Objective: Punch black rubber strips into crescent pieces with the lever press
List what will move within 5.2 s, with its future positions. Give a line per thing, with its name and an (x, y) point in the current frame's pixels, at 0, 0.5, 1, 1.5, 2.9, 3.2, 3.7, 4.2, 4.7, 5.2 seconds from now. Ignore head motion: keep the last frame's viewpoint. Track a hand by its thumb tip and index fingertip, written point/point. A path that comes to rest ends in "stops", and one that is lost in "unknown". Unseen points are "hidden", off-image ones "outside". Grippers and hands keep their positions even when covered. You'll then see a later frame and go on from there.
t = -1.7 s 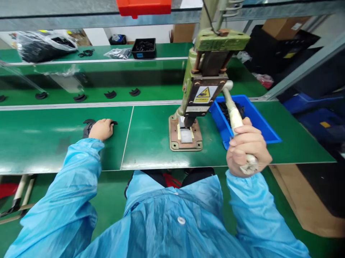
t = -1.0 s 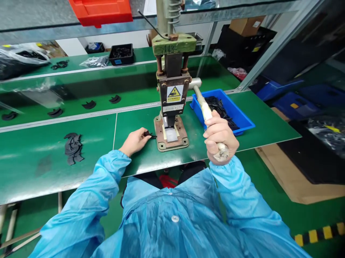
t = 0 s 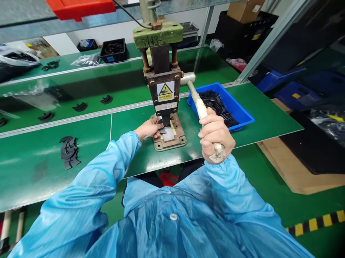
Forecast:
tape-wrapped press lever: (202, 110) (194, 108) (193, 108) (195, 108) (195, 111) (196, 111) (197, 111) (197, 111) (217, 94) (234, 51)
black crescent piece: (161, 128) (157, 127) (157, 127) (157, 127) (157, 127) hidden hidden hidden (159, 130) (147, 147)
black crescent piece: hidden (60, 162) (62, 161) (61, 155) (152, 125) (154, 124) (156, 125) (156, 127) (156, 127) (144, 141)
thin black rubber strip: hidden (164, 128) (164, 128) (164, 128) (164, 128) (164, 128) (164, 128) (164, 128) (164, 127) (158, 140)
left hand: (164, 125)/(161, 125) (116, 145)/(115, 142) (69, 158)/(64, 161) (61, 159)/(61, 159) (157, 126)/(153, 127) (160, 127)/(156, 124) (160, 125)/(157, 126) (162, 125)/(154, 127) (161, 124)/(157, 128) (150, 139)/(147, 144)
right hand: (201, 141)/(200, 143) (199, 144)/(209, 139) (200, 139)/(205, 138) (197, 147)/(205, 138) (199, 141)/(201, 141) (199, 141)/(201, 141) (200, 140)/(202, 142) (201, 141)/(201, 141) (218, 107)/(223, 77) (159, 151)/(160, 138)

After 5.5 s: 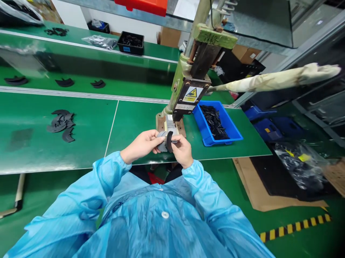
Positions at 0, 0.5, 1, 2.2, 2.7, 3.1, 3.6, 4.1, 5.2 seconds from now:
tape-wrapped press lever: (270, 81) (270, 81) (270, 81) (270, 81) (270, 81) (270, 81) (270, 81) (270, 81) (216, 119)
black crescent piece: (163, 144) (168, 143) (173, 151) (146, 92) stops
black crescent piece: (162, 138) (166, 139) (173, 142) (146, 91) stops
thin black rubber strip: hidden hidden hidden hidden (221, 125) (187, 145) (180, 155) (178, 153) (171, 125)
left hand: (169, 138)/(160, 142) (167, 141)/(161, 139) (173, 143)/(163, 144) (146, 119)/(143, 118) (146, 123)/(143, 123) (169, 146)/(170, 140) (173, 158)/(175, 154) (177, 156)/(171, 155) (170, 128)/(171, 127)
right hand: (169, 143)/(169, 140) (170, 148)/(169, 147) (173, 151)/(172, 149) (209, 135)/(211, 127) (219, 125)/(219, 124) (197, 146)/(194, 146) (184, 151)/(180, 152) (178, 154)/(174, 150) (214, 144)/(218, 148)

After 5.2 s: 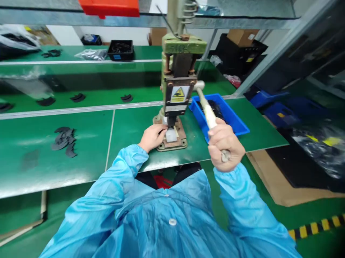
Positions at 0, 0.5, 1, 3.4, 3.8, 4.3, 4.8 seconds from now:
black crescent piece: (71, 150) (69, 144) (97, 138) (167, 127) (167, 127) (167, 127) hidden
black crescent piece: hidden hidden hidden (71, 135) (127, 133) (162, 127) (163, 126)
left hand: (168, 131)/(171, 130) (83, 142)/(76, 141) (100, 139)/(100, 138) (72, 138)/(75, 143) (133, 135)/(130, 134) (165, 126)/(161, 127) (167, 126)/(160, 127)

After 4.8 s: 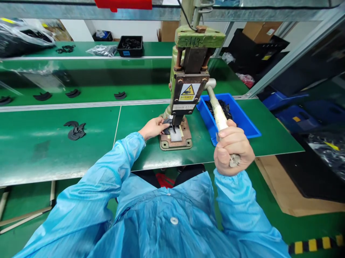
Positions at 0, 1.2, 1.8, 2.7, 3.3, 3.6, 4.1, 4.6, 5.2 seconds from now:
tape-wrapped press lever: (221, 119) (287, 63) stops
black crescent piece: hidden (164, 149) (164, 152) (149, 130) (135, 94) stops
black crescent piece: (167, 125) (160, 143) (162, 146) (146, 126) (135, 93) stops
thin black rubber strip: (174, 128) (175, 143) (174, 146) hidden hidden hidden hidden hidden hidden
thin black rubber strip: hidden hidden hidden hidden hidden hidden (228, 124) (182, 150) (175, 162)
left hand: (170, 125)/(164, 126) (169, 143)/(160, 145) (171, 146)/(161, 147) (150, 126)/(145, 132) (147, 109)/(144, 111) (147, 121)/(145, 122) (147, 125)/(145, 125) (167, 152)/(166, 145) (173, 165)/(175, 158)
right hand: (219, 148)/(222, 154) (169, 150)/(171, 142) (173, 151)/(172, 147) (192, 148)/(190, 140) (224, 130)/(227, 122) (219, 132)/(220, 129) (230, 123)/(228, 121) (197, 155)/(196, 150) (180, 164)/(178, 160)

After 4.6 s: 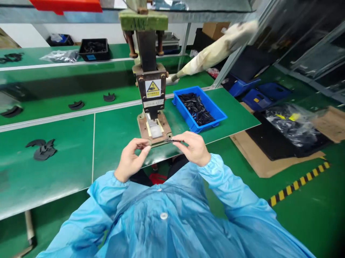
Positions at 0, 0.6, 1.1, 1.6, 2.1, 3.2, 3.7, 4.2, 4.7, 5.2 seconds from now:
tape-wrapped press lever: (210, 55) (210, 55) (210, 55) (193, 95) (183, 105) (181, 104) (181, 106) (184, 106) stops
black crescent piece: hidden hidden hidden hidden (35, 151) (87, 165) (118, 164) (147, 126) (149, 126) (150, 125)
thin black rubber strip: (162, 142) (157, 154) (146, 135) (154, 124) hidden hidden hidden hidden hidden hidden
left hand: (148, 147)/(147, 141) (156, 158)/(156, 151) (145, 137)/(146, 135) (149, 126)/(153, 125) (96, 132)/(96, 129) (103, 174)/(99, 160) (122, 163)/(123, 158) (152, 121)/(146, 124) (153, 123)/(149, 122) (156, 123)/(152, 121)
right hand: (174, 144)/(173, 140) (162, 155)/(160, 152) (188, 114)/(192, 94) (201, 103)/(198, 108) (193, 128)/(190, 116) (184, 133)/(192, 132) (184, 132)/(189, 133) stops

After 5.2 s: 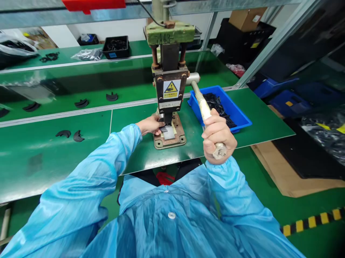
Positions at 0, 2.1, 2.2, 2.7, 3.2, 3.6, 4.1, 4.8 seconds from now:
tape-wrapped press lever: (205, 110) (206, 112) (206, 112) (205, 112) (204, 110) (256, 45) (253, 49) (253, 49)
black crescent piece: (162, 127) hidden hidden hidden (159, 125) (151, 132) (143, 157) (156, 160)
black crescent piece: hidden (153, 125) (155, 125) (158, 124) (158, 124) (152, 128) (147, 145) (158, 149)
thin black rubber strip: hidden (166, 126) (166, 126) (166, 126) (166, 126) (161, 127) (158, 148) hidden
left hand: (168, 124)/(164, 122) (157, 123)/(152, 128) (159, 123)/(154, 128) (163, 124)/(157, 126) (164, 125)/(157, 126) (160, 124)/(152, 129) (152, 145)/(148, 146) (159, 150)/(156, 148)
right hand: (202, 141)/(205, 143) (207, 140)/(207, 143) (208, 140)/(209, 144) (205, 139)/(209, 144) (203, 139)/(207, 144) (221, 83)/(249, 44) (160, 150)/(160, 147) (166, 155)/(164, 153)

